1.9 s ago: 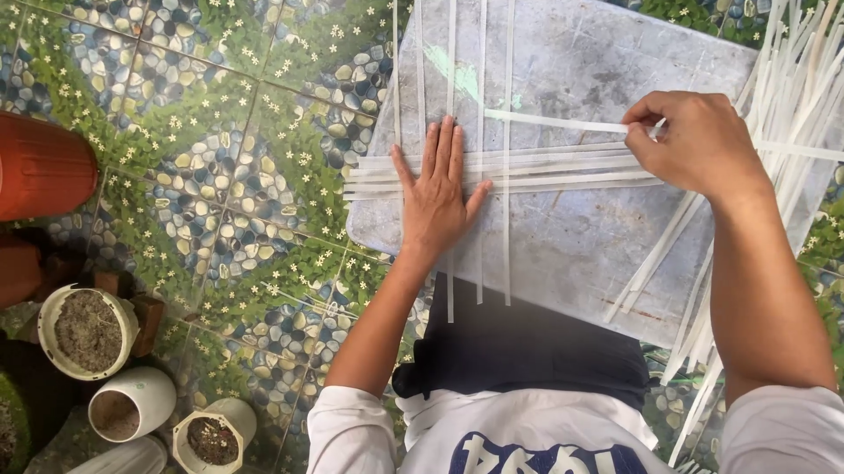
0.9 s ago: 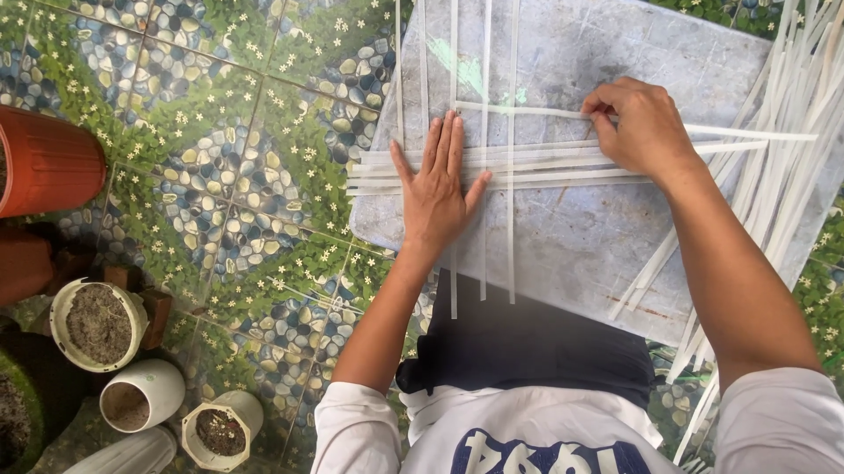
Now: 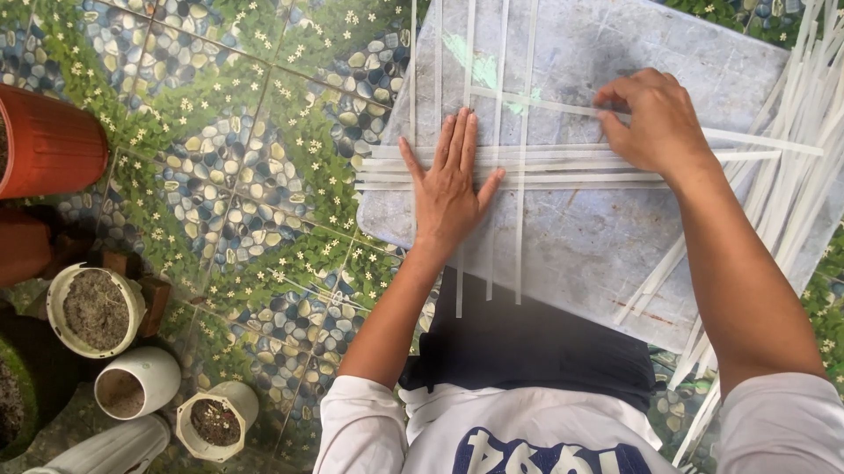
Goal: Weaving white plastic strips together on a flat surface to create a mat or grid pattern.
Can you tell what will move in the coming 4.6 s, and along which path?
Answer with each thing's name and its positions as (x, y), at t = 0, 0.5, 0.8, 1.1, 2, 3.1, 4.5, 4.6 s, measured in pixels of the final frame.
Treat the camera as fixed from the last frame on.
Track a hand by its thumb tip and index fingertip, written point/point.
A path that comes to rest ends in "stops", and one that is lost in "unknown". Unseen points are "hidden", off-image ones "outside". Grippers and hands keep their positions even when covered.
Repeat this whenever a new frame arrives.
white plastic strip: (646, 121) (644, 117) (648, 116) (647, 114) (631, 108) (609, 108) (581, 121) (581, 119)
white plastic strip: (413, 125) (413, 125) (413, 125) (413, 125) (413, 125) (413, 125) (413, 125) (417, 142)
left hand: (504, 169)/(470, 116) (505, 167)/(469, 115) (506, 167)/(470, 113) (504, 165)/(467, 112) (463, 157)/(422, 113) (465, 164)/(412, 120) (461, 164)/(397, 128) (464, 163)/(403, 126)
right hand: (608, 117)/(602, 102) (497, 94)/(493, 88) (501, 93)/(502, 91) (486, 96)/(490, 86) (467, 95)/(463, 94) (459, 101)/(459, 103) (459, 122)/(455, 88) (464, 118)/(454, 94)

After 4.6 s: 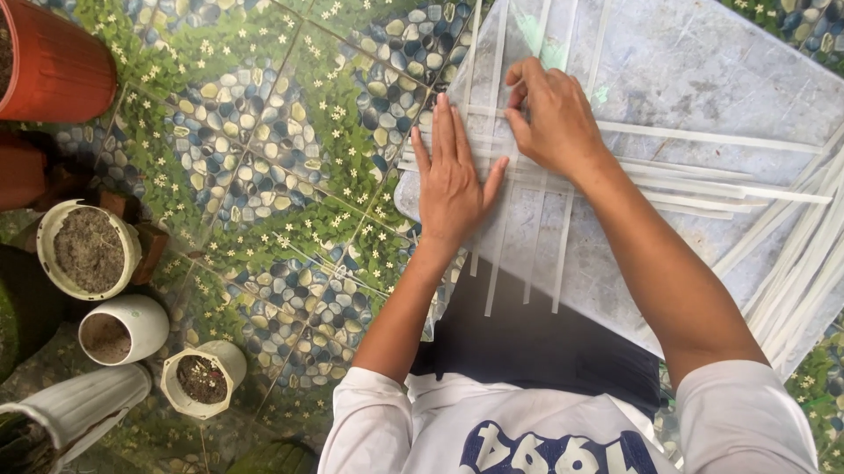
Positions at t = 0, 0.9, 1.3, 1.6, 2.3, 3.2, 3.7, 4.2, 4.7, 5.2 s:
white plastic strip: (491, 126) (499, 124) (499, 124) (496, 123) (499, 123) (506, 120) (506, 120) (509, 121) (508, 115) (509, 112)
white plastic strip: (463, 129) (475, 138) (475, 134) (475, 134) (475, 134) (475, 134) (475, 134) (475, 134) (475, 134) (479, 123)
left hand: (507, 157)/(450, 109) (447, 138)/(437, 95) (443, 131)/(439, 90) (444, 129)/(450, 92) (445, 134)/(464, 97) (453, 135)/(456, 97) (452, 134)/(447, 90) (449, 125)/(450, 80) (450, 109)/(455, 66) (453, 107)/(460, 67)
right hand: (514, 111)/(511, 84) (514, 122)/(510, 99) (515, 120)/(505, 99) (514, 128)/(504, 100) (499, 185)/(489, 105) (492, 173)/(488, 105) (487, 135)/(482, 103) (491, 167)/(481, 139) (493, 142)/(488, 98) (487, 188)/(478, 78)

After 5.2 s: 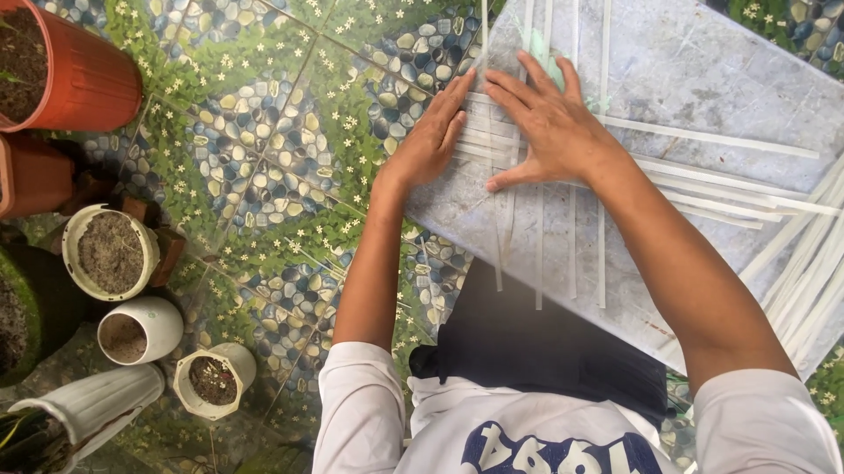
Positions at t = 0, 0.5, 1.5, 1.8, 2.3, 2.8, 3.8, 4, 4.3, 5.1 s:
right hand: (496, 193)/(488, 85) (489, 191)/(490, 78) (561, 150)/(566, 105) (547, 212)/(539, 115) (538, 212)/(545, 101) (537, 210)/(556, 89) (567, 213)/(573, 112) (592, 209)/(597, 113) (587, 208)/(597, 112) (608, 133)/(593, 126)

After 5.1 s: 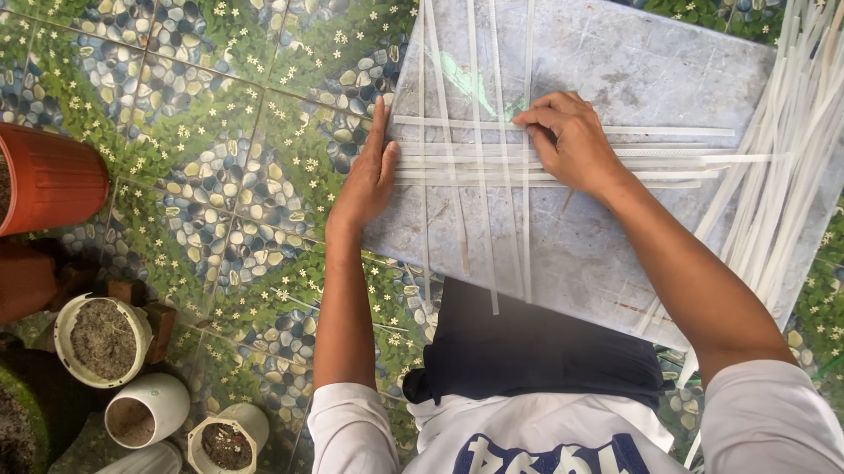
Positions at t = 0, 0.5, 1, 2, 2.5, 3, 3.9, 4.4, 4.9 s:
white plastic strip: (563, 128) (559, 136) (559, 138) (556, 136) (558, 138) (559, 142) stops
left hand: (392, 144)/(380, 100) (402, 140)/(390, 95) (404, 139)/(416, 107) (401, 129)/(390, 90) (403, 135)/(396, 93) stops
right hand: (533, 130)/(517, 127) (537, 139)/(522, 128) (529, 135)/(513, 131) (497, 148)/(492, 126) (437, 184)/(441, 115) (437, 183)/(437, 131) (437, 184)/(437, 131) (440, 185)/(438, 123) (477, 226)/(445, 130)

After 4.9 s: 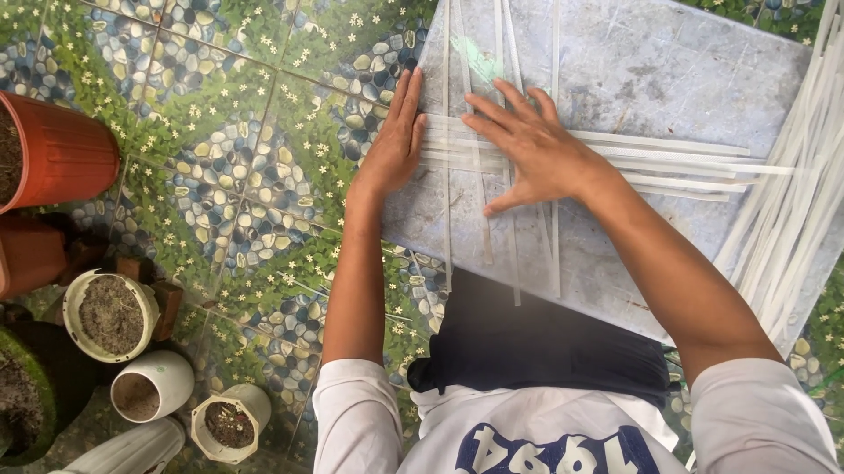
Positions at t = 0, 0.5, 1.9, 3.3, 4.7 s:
white plastic strip: (472, 121) (475, 120) (488, 107) stops
left hand: (422, 116)/(419, 73) (422, 117)/(418, 72) (434, 106)/(448, 71) stops
right hand: (493, 217)/(465, 117) (483, 219)/(470, 114) (503, 219)/(512, 104) (521, 208)/(538, 102) (550, 201)/(569, 94)

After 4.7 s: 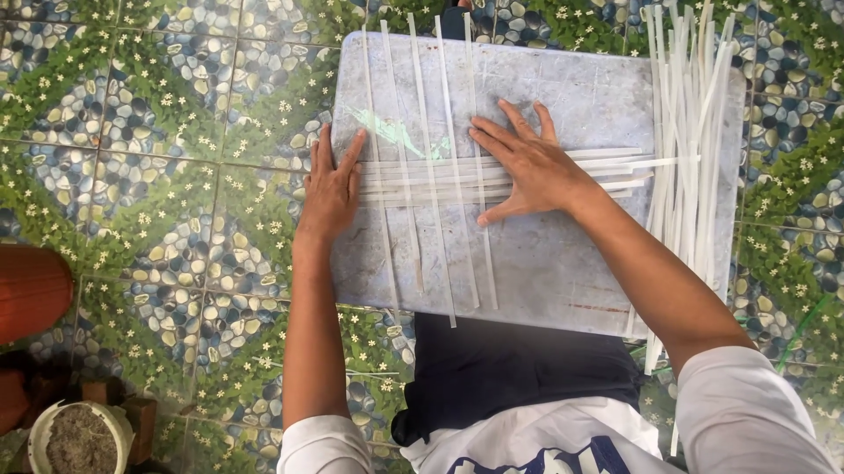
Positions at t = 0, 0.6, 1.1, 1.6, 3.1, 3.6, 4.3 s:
right hand: (481, 227)/(474, 133) (466, 235)/(448, 143) (460, 240)/(448, 150) (430, 253)/(421, 165) (390, 261)/(379, 165) (382, 250)/(378, 151) (411, 239)/(408, 140)

